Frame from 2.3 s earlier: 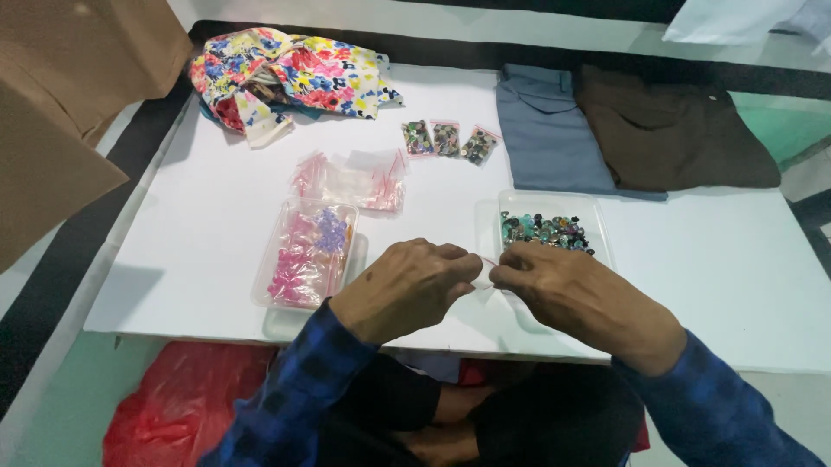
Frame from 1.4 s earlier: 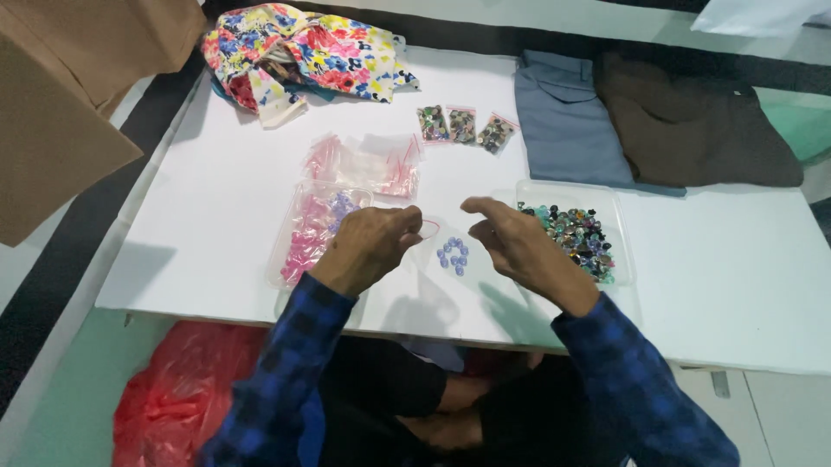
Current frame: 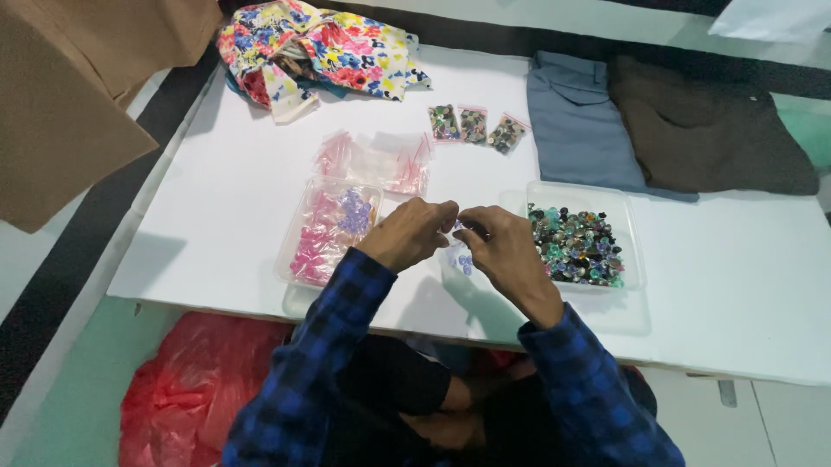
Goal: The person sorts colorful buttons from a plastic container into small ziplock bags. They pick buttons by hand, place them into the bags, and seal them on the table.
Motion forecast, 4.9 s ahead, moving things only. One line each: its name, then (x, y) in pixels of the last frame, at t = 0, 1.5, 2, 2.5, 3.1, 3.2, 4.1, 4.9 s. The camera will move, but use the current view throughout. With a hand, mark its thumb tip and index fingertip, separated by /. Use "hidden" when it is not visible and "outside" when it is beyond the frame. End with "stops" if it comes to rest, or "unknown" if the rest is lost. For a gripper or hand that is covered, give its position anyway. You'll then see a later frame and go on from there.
small clear ziplock bag: (449, 241) (445, 237) (432, 237) (436, 238) (436, 239) (432, 237) (434, 239) (448, 239)
bunch of lavender buttons: (464, 262) (464, 262) (464, 262) (464, 262) (464, 262) (464, 262) (452, 217) (446, 244)
left hand: (442, 245)/(444, 230) (436, 242)/(438, 228) (421, 239)/(423, 224) (427, 240)/(428, 226) (423, 240)/(426, 224) (420, 238)/(422, 223) (422, 239)/(423, 223) (438, 237)/(433, 224)
right hand: (462, 232)/(456, 216) (455, 235)/(454, 214) (467, 252)/(459, 241) (467, 232)/(466, 222) (460, 223)/(456, 212) (461, 238)/(456, 232) (453, 220)/(452, 208) (453, 243)/(459, 201)

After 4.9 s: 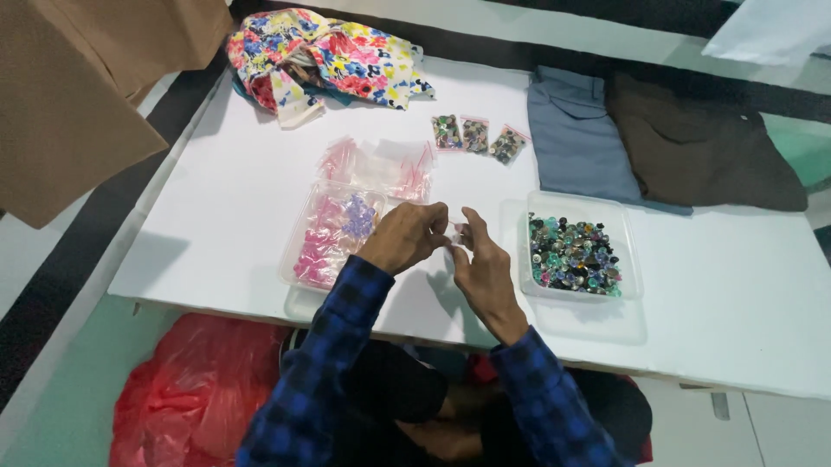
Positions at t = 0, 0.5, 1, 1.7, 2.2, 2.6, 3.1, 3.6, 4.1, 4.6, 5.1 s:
small clear ziplock bag: (453, 245) (449, 253) (448, 260) (441, 253) (423, 232) (345, 226) (335, 239) (339, 248) (347, 236) stops
bunch of lavender buttons: (453, 250) (449, 265) (448, 268) (442, 262) (430, 249) (361, 233) (351, 245) (352, 249) (363, 242) stops
left hand: (443, 243)/(438, 231) (455, 244)/(448, 218) (446, 249)/(442, 246) (442, 242)/(439, 240) (412, 216)/(409, 212) (325, 208)/(311, 201) (315, 233)/(317, 205) (325, 238)/(327, 219) (333, 226)/(322, 214) (492, 230)/(501, 223) (540, 244)/(549, 243)
right hand: (458, 249)/(465, 209) (461, 246)/(458, 222) (456, 245)/(446, 243) (450, 240)/(440, 239) (436, 242)/(438, 226) (367, 218)/(380, 211) (339, 261)/(343, 235) (343, 270)/(344, 243) (355, 274)/(359, 235) (596, 241)/(577, 239) (581, 260)/(582, 248)

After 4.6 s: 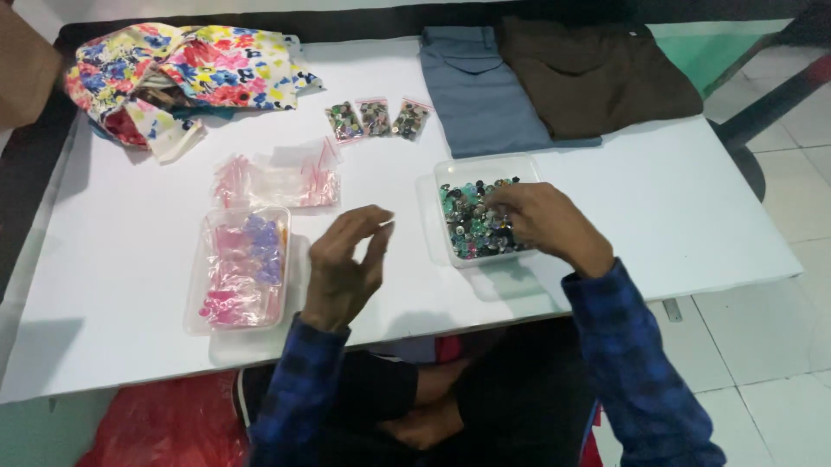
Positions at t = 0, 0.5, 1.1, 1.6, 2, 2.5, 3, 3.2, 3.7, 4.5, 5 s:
left hand: (387, 226)/(393, 217) (462, 216)/(471, 212) (467, 221)/(470, 224) (466, 210)/(485, 195) (473, 202)/(482, 193) (473, 227)/(472, 226) (478, 214)/(482, 209) (475, 215)/(478, 208) (466, 217)/(473, 207) (466, 218)/(474, 210) (472, 220)/(474, 216)
right hand: (502, 204)/(486, 205) (506, 220)/(505, 208) (501, 225)/(502, 215) (508, 204)/(498, 196) (499, 216)/(493, 212) (512, 215)/(496, 200) (516, 215)/(512, 208) (513, 203)/(513, 198) (488, 203)/(486, 194) (490, 193)/(484, 190) (509, 216)/(509, 211)

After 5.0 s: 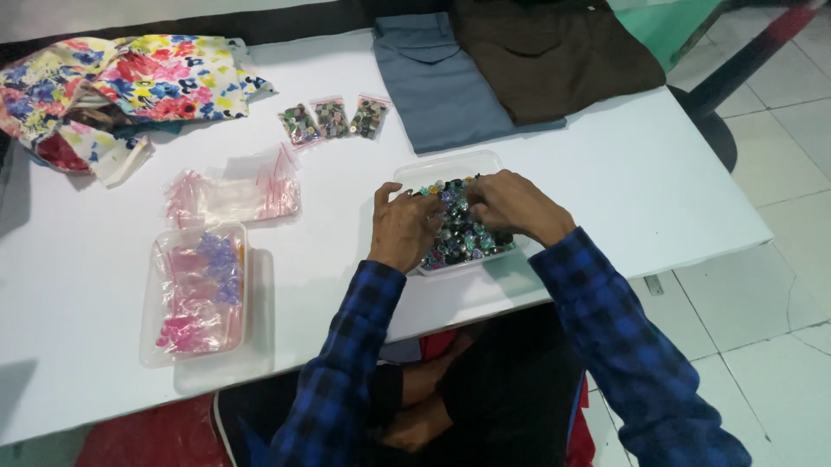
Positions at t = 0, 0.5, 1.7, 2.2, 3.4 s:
right hand: (475, 212)/(475, 207) (495, 241)/(491, 228) (473, 195)/(462, 192) (454, 202)/(444, 194) (448, 197)/(434, 199)

